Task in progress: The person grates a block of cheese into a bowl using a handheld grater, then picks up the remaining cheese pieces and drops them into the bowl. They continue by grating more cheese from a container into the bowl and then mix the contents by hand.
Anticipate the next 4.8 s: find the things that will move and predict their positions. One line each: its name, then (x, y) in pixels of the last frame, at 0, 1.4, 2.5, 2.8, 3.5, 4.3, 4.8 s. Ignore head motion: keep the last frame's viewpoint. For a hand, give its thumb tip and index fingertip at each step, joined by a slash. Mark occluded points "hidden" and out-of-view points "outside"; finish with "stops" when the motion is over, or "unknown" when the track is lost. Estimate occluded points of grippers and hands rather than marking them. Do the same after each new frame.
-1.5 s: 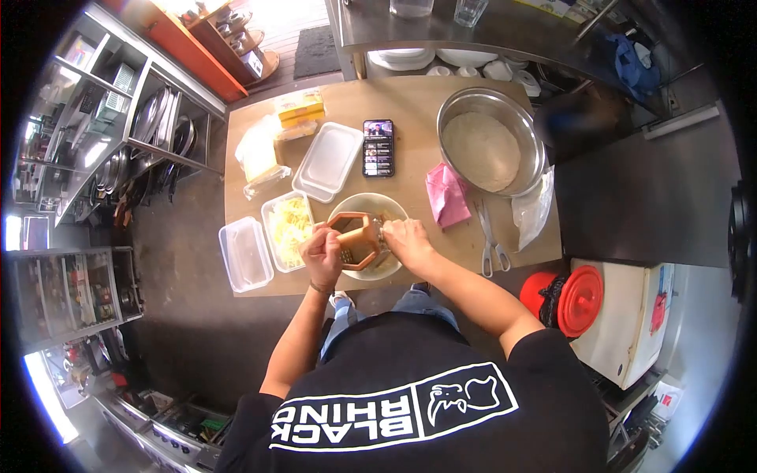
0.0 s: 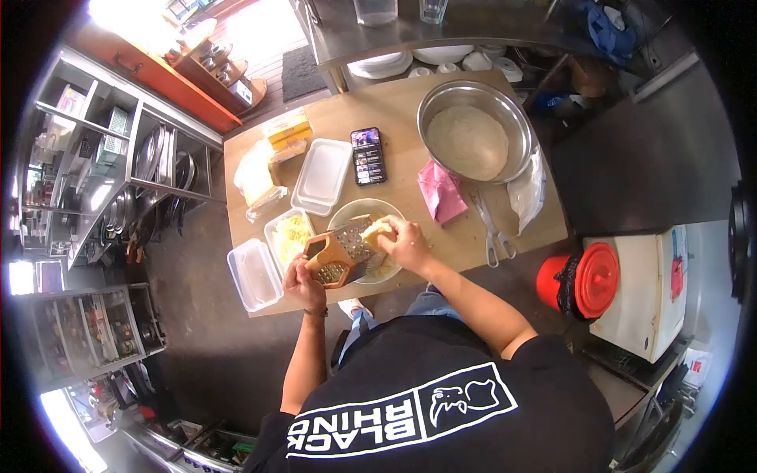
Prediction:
left hand: (297, 263)/(307, 261) (309, 254)/(314, 251) stops
right hand: (382, 239)/(380, 223) (390, 236)/(380, 227) (366, 247)/(362, 237) (374, 243)/(374, 234) (363, 246)/(363, 239) (372, 240)/(374, 237) (366, 246)/(370, 242)

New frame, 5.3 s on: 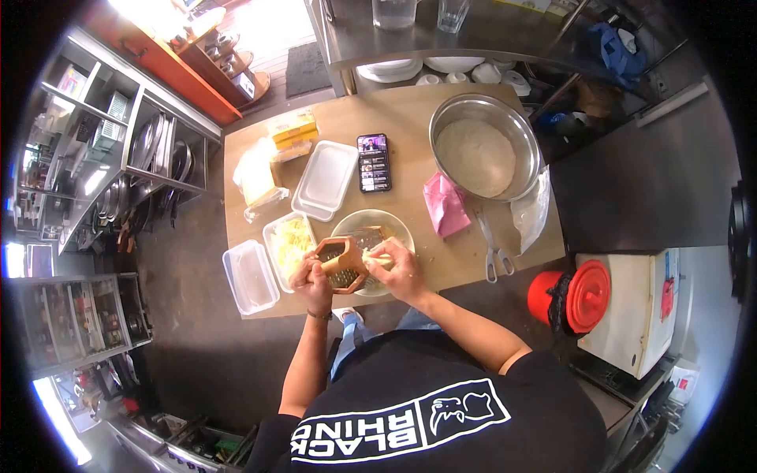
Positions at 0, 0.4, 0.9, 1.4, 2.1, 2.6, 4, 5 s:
small pale yellow cheese chunk: (376, 258) (388, 243) (361, 233) (382, 227) (379, 234) (382, 223) (392, 226) (374, 232)
left hand: (316, 261)/(321, 265) (332, 254)/(334, 261) (315, 262)/(321, 264) (321, 260)/(326, 263) (312, 264)/(320, 267) (315, 265)/(324, 266) (317, 263)/(326, 263) (320, 262)/(326, 263)
right hand: (369, 262)/(374, 256) (385, 239)/(391, 240) (360, 230)/(373, 240) (381, 225)/(388, 231) (377, 230)/(386, 235) (379, 223)/(386, 228) (388, 227)/(395, 231) (371, 237)/(381, 240)

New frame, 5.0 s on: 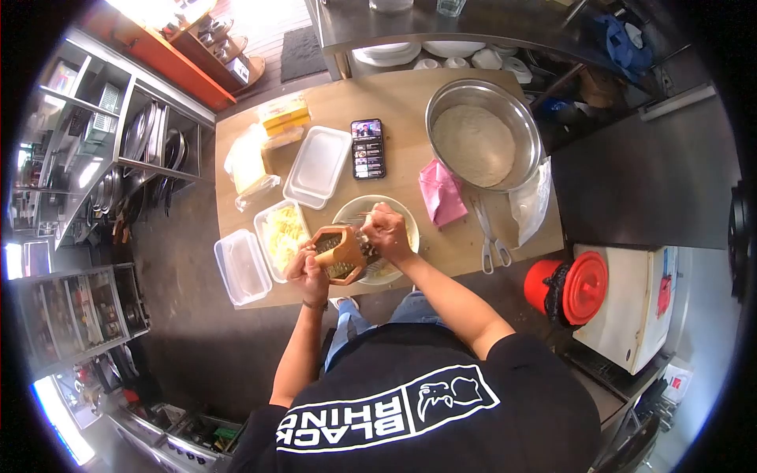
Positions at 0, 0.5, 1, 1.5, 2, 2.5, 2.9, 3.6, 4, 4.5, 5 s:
small pale yellow cheese chunk: (367, 222) (364, 231) (387, 219) (385, 246) (381, 238) (379, 238) (385, 229) (382, 230) (383, 225) (368, 235) (381, 218)
right hand: (363, 227)/(374, 230) (364, 225)/(375, 235) (382, 211)/(392, 221) (375, 244)/(379, 238) (370, 234)/(374, 232) (369, 236)/(376, 235) (382, 218)/(387, 221) (383, 217)/(388, 225) (380, 221)/(385, 222) (364, 234)/(368, 230) (386, 211)/(385, 215)

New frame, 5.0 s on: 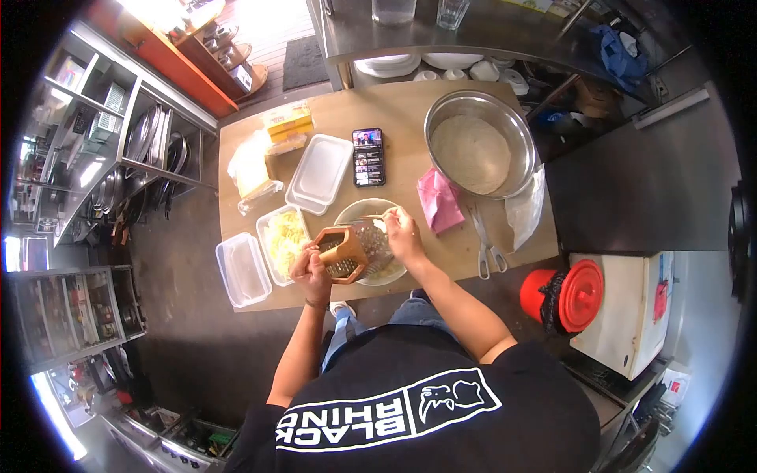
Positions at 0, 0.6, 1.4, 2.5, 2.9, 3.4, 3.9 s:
box grater with tan handle: (350, 250) (347, 251) (347, 248) (355, 260) (319, 257) (299, 257) (251, 266)
small pale yellow cheese chunk: (381, 223) (383, 224) (390, 231) (398, 232) (407, 227) (383, 224) hidden
left hand: (315, 250)/(320, 251) (308, 256)/(316, 256) (300, 252)/(311, 252) (315, 249)/(318, 251) (241, 264)/(259, 257) (199, 278)/(226, 277) (168, 305)/(188, 301)
right hand: (385, 216)/(384, 220) (385, 217)/(389, 217) (390, 225)/(397, 222) (395, 232)/(398, 220) (410, 221)/(406, 213) (372, 237)/(379, 212) (373, 253)/(371, 227)

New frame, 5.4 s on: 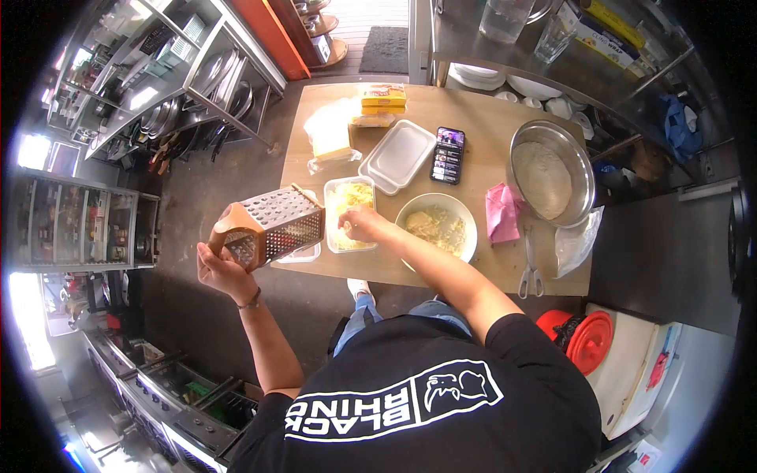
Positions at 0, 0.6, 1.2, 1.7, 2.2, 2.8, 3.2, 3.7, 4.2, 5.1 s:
box grater with tan handle: (270, 228) (270, 227) (294, 224) (403, 233) (431, 236) (432, 241) (428, 243) (418, 240) (407, 240) (407, 229)
left hand: (198, 247)/(217, 245) (198, 247)/(218, 244) (210, 242)/(234, 228) (329, 209)/(346, 214) (371, 203)/(385, 210) (375, 207)/(388, 216) (372, 209)/(382, 215) (351, 212)/(367, 217) (345, 214)/(358, 215) (336, 205)/(354, 212)
right hand: (349, 229)/(340, 223) (347, 193)/(344, 184) (378, 223)/(373, 219) (491, 247)/(489, 242) (482, 254)/(480, 251) (479, 255)/(480, 252) (480, 260)/(481, 254) (499, 242)/(499, 239) (488, 254)/(489, 251) (442, 293)/(442, 283)

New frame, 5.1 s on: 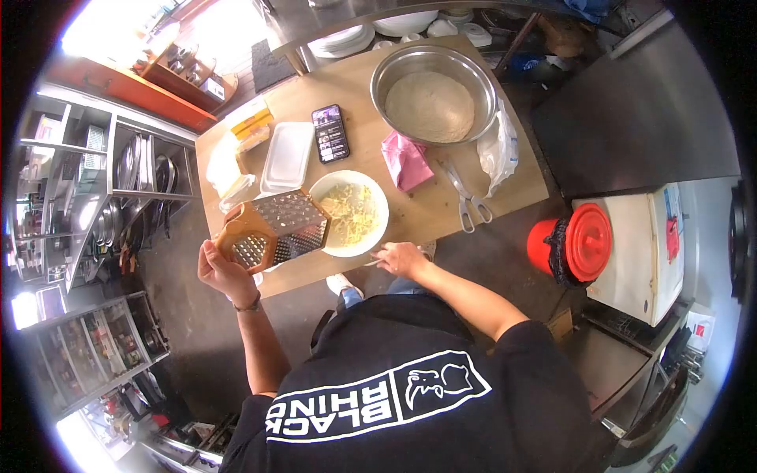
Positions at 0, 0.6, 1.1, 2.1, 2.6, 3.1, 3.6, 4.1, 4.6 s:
box grater with tan handle: (276, 229) (251, 239) (285, 234) (326, 215) (316, 216) stops
small pale yellow cheese chunk: hidden hidden (341, 200) (357, 200) hidden hidden hidden hidden hidden
left hand: (203, 243)/(223, 240) (180, 266)/(200, 270) (220, 247)/(238, 247) (310, 203)/(310, 210) stops
right hand: (378, 264)/(374, 255) (356, 243)/(357, 242) (342, 212)/(335, 194) (362, 202)/(358, 200) (363, 207)/(356, 205) (359, 204)/(357, 204) (363, 208)/(352, 196) (353, 207)/(352, 197) (362, 212)/(359, 205)

